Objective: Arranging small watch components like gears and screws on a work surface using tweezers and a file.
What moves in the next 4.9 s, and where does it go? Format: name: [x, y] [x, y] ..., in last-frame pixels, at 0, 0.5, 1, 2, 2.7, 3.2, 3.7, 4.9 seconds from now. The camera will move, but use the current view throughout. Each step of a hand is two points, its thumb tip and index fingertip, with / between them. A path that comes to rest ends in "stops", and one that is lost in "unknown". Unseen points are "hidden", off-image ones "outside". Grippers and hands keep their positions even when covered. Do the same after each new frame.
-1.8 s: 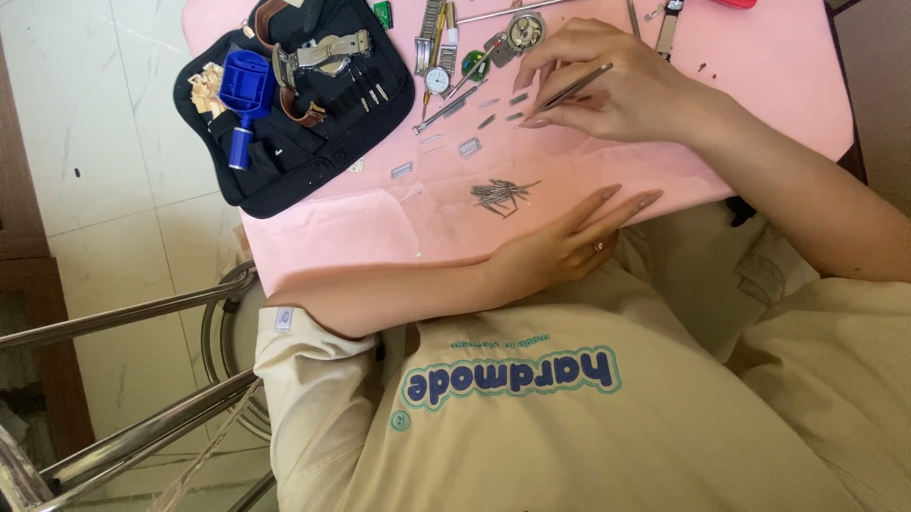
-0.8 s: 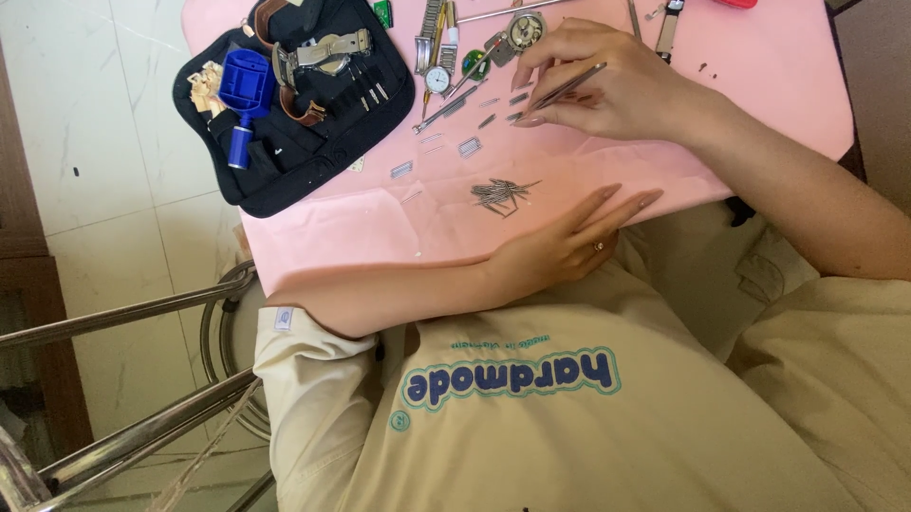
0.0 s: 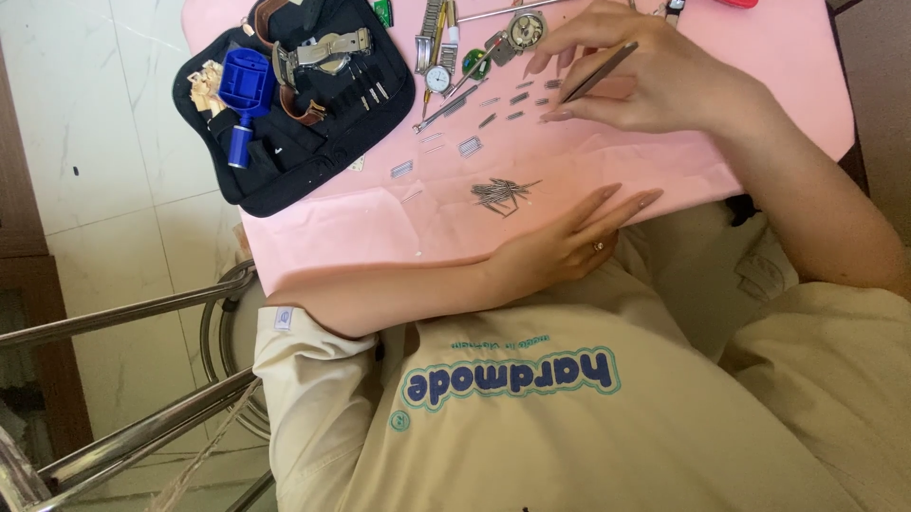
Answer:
metal tweezers: [598, 74] [604, 72] [604, 72] [609, 69] [604, 72] [603, 72] [611, 64] [615, 65]
right hand: [560, 111]/[559, 105] [573, 106]/[567, 100] [570, 107]/[567, 100] [570, 107]/[573, 94] [570, 109]/[560, 74] [571, 108]/[562, 78] [569, 101]/[562, 66] [568, 97]/[574, 84]

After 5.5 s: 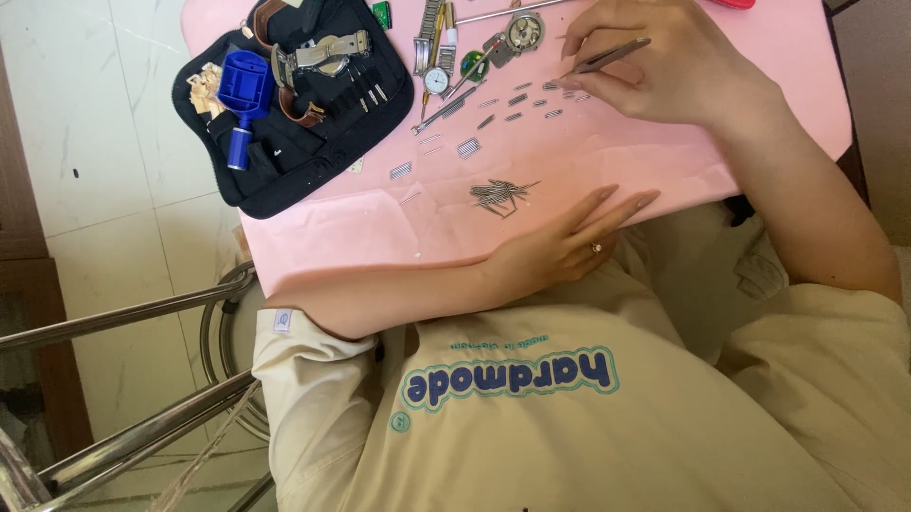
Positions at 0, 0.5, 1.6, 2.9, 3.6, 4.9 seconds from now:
left hand: [578, 243]/[618, 218] [595, 224]/[662, 209] [662, 228]/[697, 200] [661, 256]/[662, 247] [670, 262]/[651, 257] [674, 263]/[670, 252]

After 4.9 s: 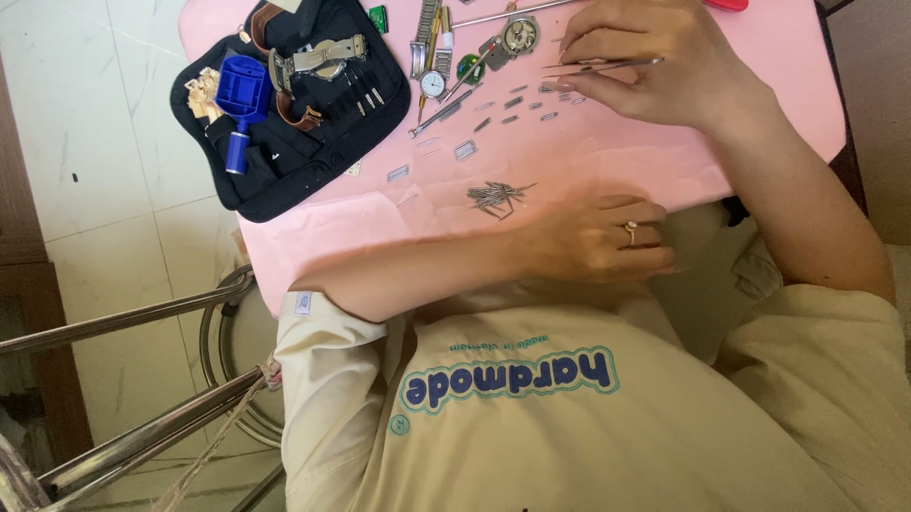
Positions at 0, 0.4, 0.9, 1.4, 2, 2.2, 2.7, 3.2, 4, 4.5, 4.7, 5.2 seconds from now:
metal tweezers: [604, 64] [605, 73] [683, 150] [630, 205] [583, 215] [586, 218] [589, 221] [589, 219] [582, 227] [564, 231] [560, 231] [556, 226]
left hand: [670, 261]/[665, 250] [644, 213]/[637, 210] [539, 181]/[537, 135] [515, 175]/[471, 132] [494, 169]/[463, 169] [496, 168]/[470, 173] [507, 172]/[486, 171] [503, 174]/[476, 177] [494, 170]/[481, 174] [495, 165]/[475, 174] [490, 169]/[470, 178] [489, 171]/[473, 180]
right hand: [564, 72]/[570, 59] [565, 78]/[563, 59] [608, 128]/[623, 105] [567, 189]/[589, 174] [522, 207]/[532, 186] [523, 208]/[534, 187] [526, 206]/[540, 192] [528, 206]/[542, 194] [520, 202]/[541, 195] [508, 197]/[525, 189] [508, 197]/[516, 187] [508, 195]/[517, 184]

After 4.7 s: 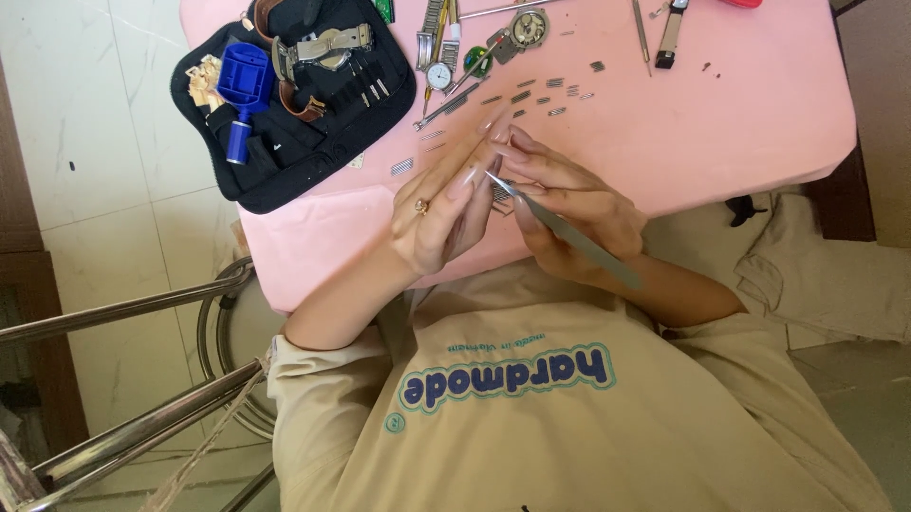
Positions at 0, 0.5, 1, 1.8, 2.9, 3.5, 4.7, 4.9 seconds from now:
left hand: [495, 167]/[475, 175] [493, 169]/[478, 177] [496, 165]/[481, 174] [494, 168]/[482, 179] [499, 174]/[492, 177] [502, 177]/[502, 171] stops

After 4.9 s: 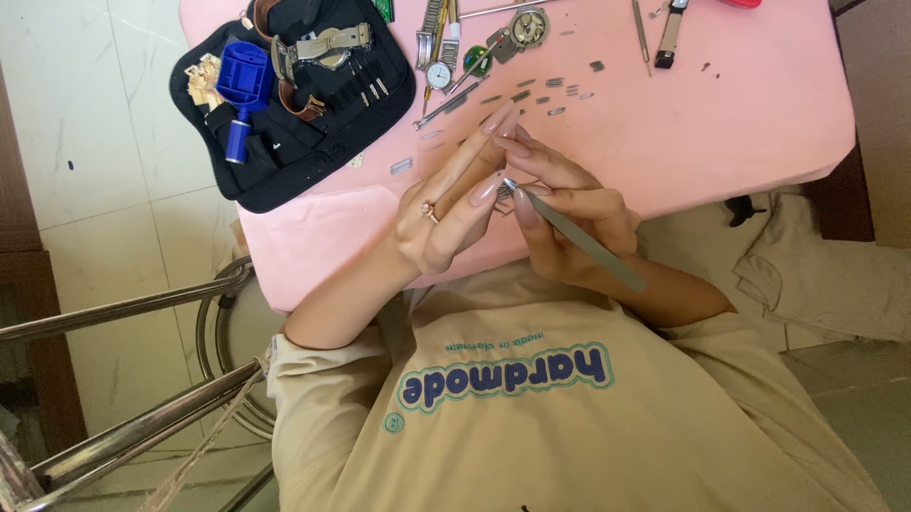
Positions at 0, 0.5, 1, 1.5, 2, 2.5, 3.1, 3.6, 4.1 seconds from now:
metal tweezers: [574, 233] [572, 229] [573, 229] [673, 178] [691, 142] [725, 163] [586, 214] [562, 193] [569, 165]
left hand: [501, 182]/[508, 169] [495, 177]/[496, 172] [496, 169]/[492, 168] [491, 158]/[443, 147] [508, 169]/[460, 153] [502, 174]/[474, 153] [496, 174]/[510, 137] [503, 160]/[517, 126] [492, 156]/[488, 114]
right hand: [510, 189]/[523, 188] [512, 188]/[528, 186] [516, 188]/[531, 186] [630, 139]/[591, 91] [670, 82]/[694, 23] [722, 85]/[705, 44] [555, 155]/[534, 126] [532, 165]/[529, 121] [544, 113]/[526, 91]

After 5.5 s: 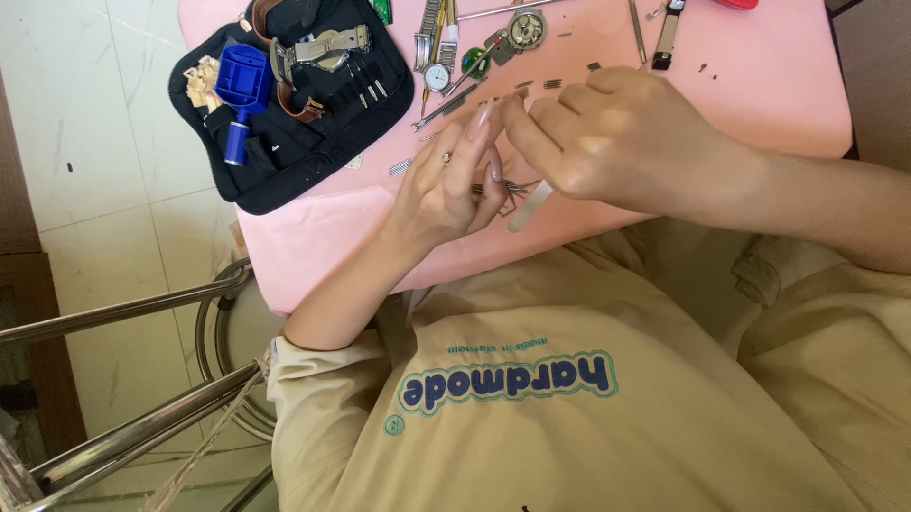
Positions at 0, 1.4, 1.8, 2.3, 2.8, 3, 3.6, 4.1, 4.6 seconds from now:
metal tweezers: [565, 168] [552, 194] [551, 190] [569, 182] [563, 192] [563, 192] [553, 196] [558, 191] [565, 191]
left hand: [491, 152]/[483, 117] [496, 159]/[499, 149] [498, 161]/[497, 146] [482, 154]/[467, 145] [494, 166]/[490, 160] [496, 167]/[491, 159] [508, 162]/[500, 155] [508, 164]/[505, 150] [499, 162]/[497, 151]
right hand: [544, 110]/[517, 91] [497, 205]/[525, 146] [504, 186]/[535, 153] [549, 119]/[511, 105] [551, 135]/[504, 117] [558, 132]/[504, 115] [519, 186]/[534, 153] [536, 153]/[537, 144] [558, 140]/[522, 117]

